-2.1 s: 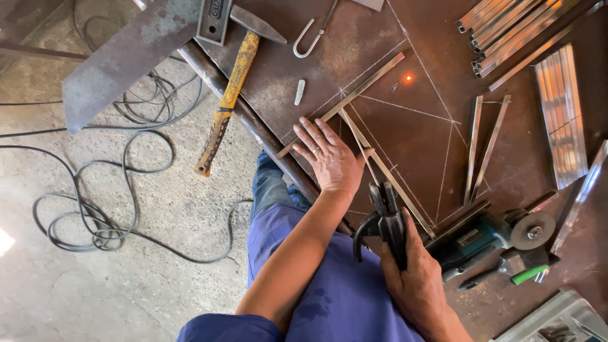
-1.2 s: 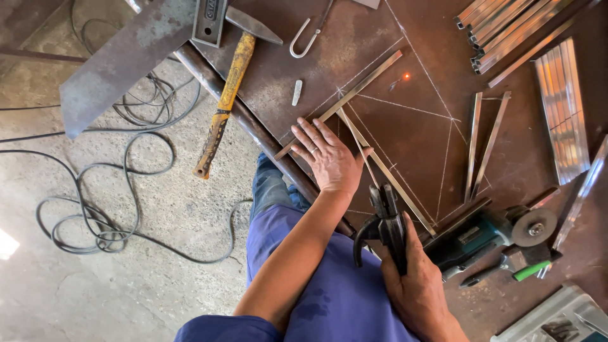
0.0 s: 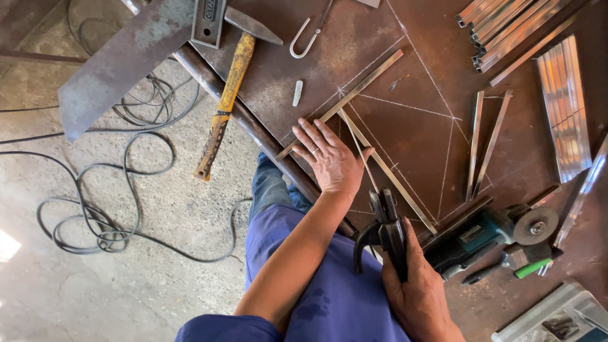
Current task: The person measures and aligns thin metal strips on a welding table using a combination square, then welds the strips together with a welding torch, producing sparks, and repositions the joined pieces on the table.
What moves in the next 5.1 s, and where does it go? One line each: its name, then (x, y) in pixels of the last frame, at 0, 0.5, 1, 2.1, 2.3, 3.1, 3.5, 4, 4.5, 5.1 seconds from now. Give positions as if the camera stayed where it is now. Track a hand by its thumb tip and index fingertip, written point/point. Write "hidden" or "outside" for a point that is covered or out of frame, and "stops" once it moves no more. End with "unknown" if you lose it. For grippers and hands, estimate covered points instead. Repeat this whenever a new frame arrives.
black welding electrode holder with rod: (391, 233) (394, 234) (402, 231) (404, 226) (403, 226) (447, 285) (462, 296) (393, 225) (384, 238) (364, 225)
H-shaped metal strip frame: (386, 170) (387, 170) (385, 168) (386, 167) (387, 167) (430, 231) (430, 231) (369, 173) (370, 172) (371, 167)
left hand: (373, 147)/(315, 123) (374, 147)/(316, 122) (375, 147)/(317, 122) (376, 147)/(318, 122) (376, 148)/(319, 121) (424, 216)/(428, 203) (428, 238)/(423, 214) (354, 143)/(298, 112) (356, 140)/(295, 110) (358, 139)/(298, 111)
right hand: (385, 264)/(409, 222) (387, 266)/(411, 224) (399, 267)/(420, 221) (398, 260)/(421, 215) (396, 261)/(422, 216) (448, 339)/(420, 278) (460, 332)/(433, 286) (373, 240)/(395, 238) (363, 263)/(388, 246) (354, 252)/(376, 232)

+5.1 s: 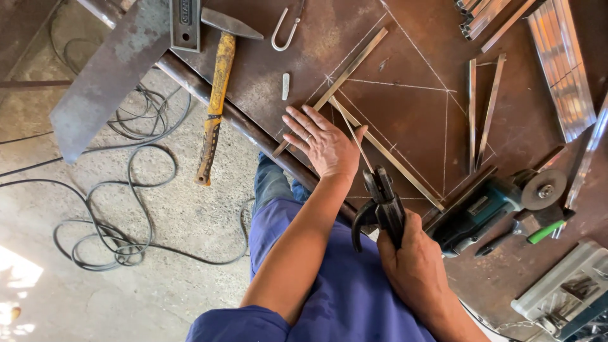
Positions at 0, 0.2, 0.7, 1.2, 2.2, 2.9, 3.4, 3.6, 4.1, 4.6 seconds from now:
black welding electrode holder with rod: (389, 209) (389, 206) (390, 206) (406, 208) (382, 237) (374, 230) (400, 205) (377, 220) (420, 202) (386, 226)
H-shaped metal strip frame: (385, 152) (385, 151) (385, 151) (373, 147) (360, 184) (357, 184) (356, 184) (355, 183) (355, 184) (352, 180)
left hand: (365, 126)/(304, 109) (367, 125)/(305, 108) (366, 124)/(304, 108) (359, 124)/(298, 110) (337, 155)/(273, 147) (335, 155)/(274, 147) (335, 155)/(274, 148) (335, 154)/(274, 148) (335, 156)/(275, 148) (329, 155)/(271, 145)
right hand: (384, 236)/(401, 214) (385, 235)/(401, 212) (385, 234)/(400, 212) (397, 236)/(413, 213) (385, 264)/(397, 235) (379, 255)/(391, 225) (392, 236)/(394, 225) (386, 250)/(403, 238) (412, 218)/(410, 217) (389, 252)/(404, 224)

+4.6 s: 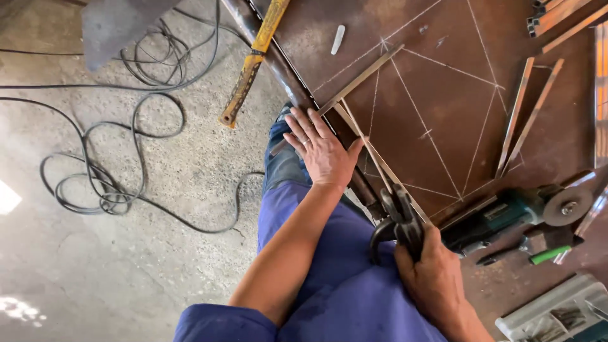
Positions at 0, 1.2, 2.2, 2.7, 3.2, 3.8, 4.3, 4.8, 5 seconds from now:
black welding electrode holder with rod: (406, 223) (398, 221) (396, 223) (394, 222) (400, 224) (437, 259) (487, 336) (410, 298) (360, 276)
H-shaped metal strip frame: (384, 167) (380, 169) (379, 169) (378, 168) (381, 168) (392, 171) (392, 184) (384, 188) (376, 186)
left hand: (363, 138)/(309, 111) (361, 140)/(305, 114) (365, 139)/(305, 116) (365, 140)/(306, 115) (368, 139)/(309, 111) (368, 135)/(307, 107) (350, 142)/(306, 106) (311, 134)/(298, 129) (302, 123)/(295, 134)
right hand: (402, 250)/(425, 226) (393, 248)/(413, 228) (393, 248)/(411, 229) (391, 246)/(409, 227) (394, 251)/(417, 226) (416, 277)/(440, 266) (458, 332)/(475, 332) (389, 317)/(404, 307) (344, 299)/(368, 279)

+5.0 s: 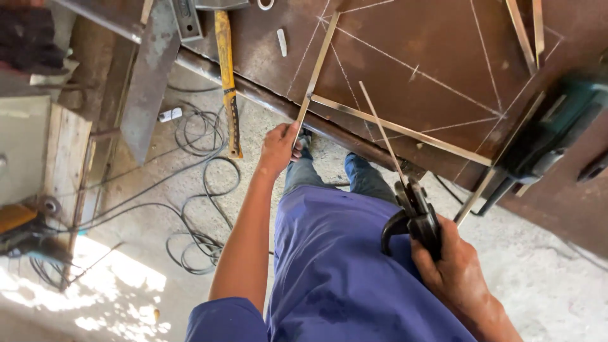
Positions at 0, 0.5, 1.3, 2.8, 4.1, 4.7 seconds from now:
black welding electrode holder with rod: (421, 219) (335, 219) (321, 212) stops
H-shaped metal strip frame: (399, 129) (394, 122) stops
right hand: (417, 247)/(431, 217) (335, 247)/(351, 220) (323, 241)/(338, 217) stops

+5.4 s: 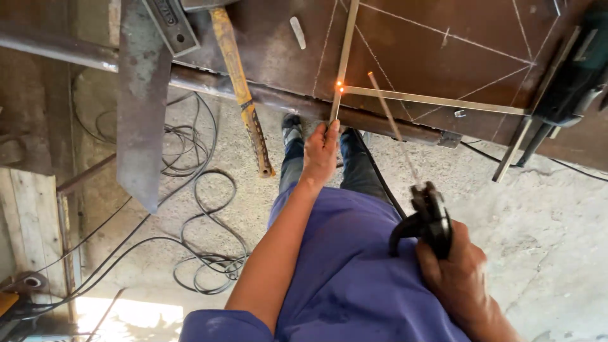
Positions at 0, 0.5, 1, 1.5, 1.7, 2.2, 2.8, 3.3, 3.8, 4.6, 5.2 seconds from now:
black welding electrode holder with rod: (432, 220) outside outside (598, 133) stops
H-shaped metal strip frame: (435, 101) (419, 96) (436, 94) (443, 72) (441, 62) (445, 53) (436, 27) (457, 9) (457, 9) (457, 9) (436, 11)
steel try square with aluminium handle: (171, 23) (171, 23) (171, 23) (171, 23) (171, 23) (171, 23) (171, 23) (171, 23) outside outside outside
left hand: (337, 126)/(337, 138) (305, 118)/(310, 127) (319, 112)/(322, 121) (320, 75)/(308, 89) (317, 66)/(302, 73) (315, 71)/(302, 69) (245, 51)/(220, 42) (183, 29)/(149, 23) outside outside (310, 50)/(307, 38)
right hand: (424, 243)/(439, 227) (588, 207)/outside (601, 137)/outside (567, 125)/(576, 121) (504, 127)/(524, 116) (487, 123)/(498, 123) (501, 97)/(511, 93) (418, 70)/(426, 59) (389, 98)/(393, 86) (379, 29)/outside outside

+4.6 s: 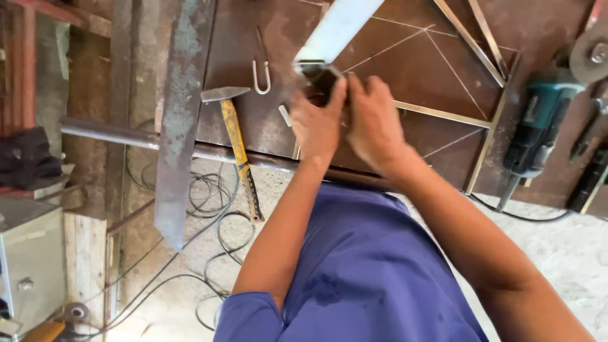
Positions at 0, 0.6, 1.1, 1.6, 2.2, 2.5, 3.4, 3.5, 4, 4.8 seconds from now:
H-shaped metal strip frame: (409, 106) (401, 95) (397, 96) (396, 96) (398, 97) (399, 99) (394, 114) (394, 114) (380, 117) (381, 115)
steel try square with aluminium handle: (321, 76) (347, 67) (338, 65) (338, 65) (339, 63) (340, 63) (187, 125) (191, 135) (200, 138) (211, 142)
left hand: (344, 83)/(310, 96) (304, 127)/(301, 118) (305, 127)/(302, 119) (305, 126)/(302, 117) (305, 126)/(302, 118) (306, 126)/(303, 119) (220, 131)/(176, 134) (218, 140)/(178, 141) (216, 143)/(178, 134) (284, 141)/(275, 136)
right hand: (351, 118)/(353, 74) (365, 78)/(368, 59) (356, 78)/(359, 61) (359, 70)/(356, 63) (359, 67)/(357, 62) (359, 67)/(358, 62) (384, 166)/(388, 161) (403, 169)/(407, 165) (453, 175)/(463, 178) (447, 173)/(457, 173)

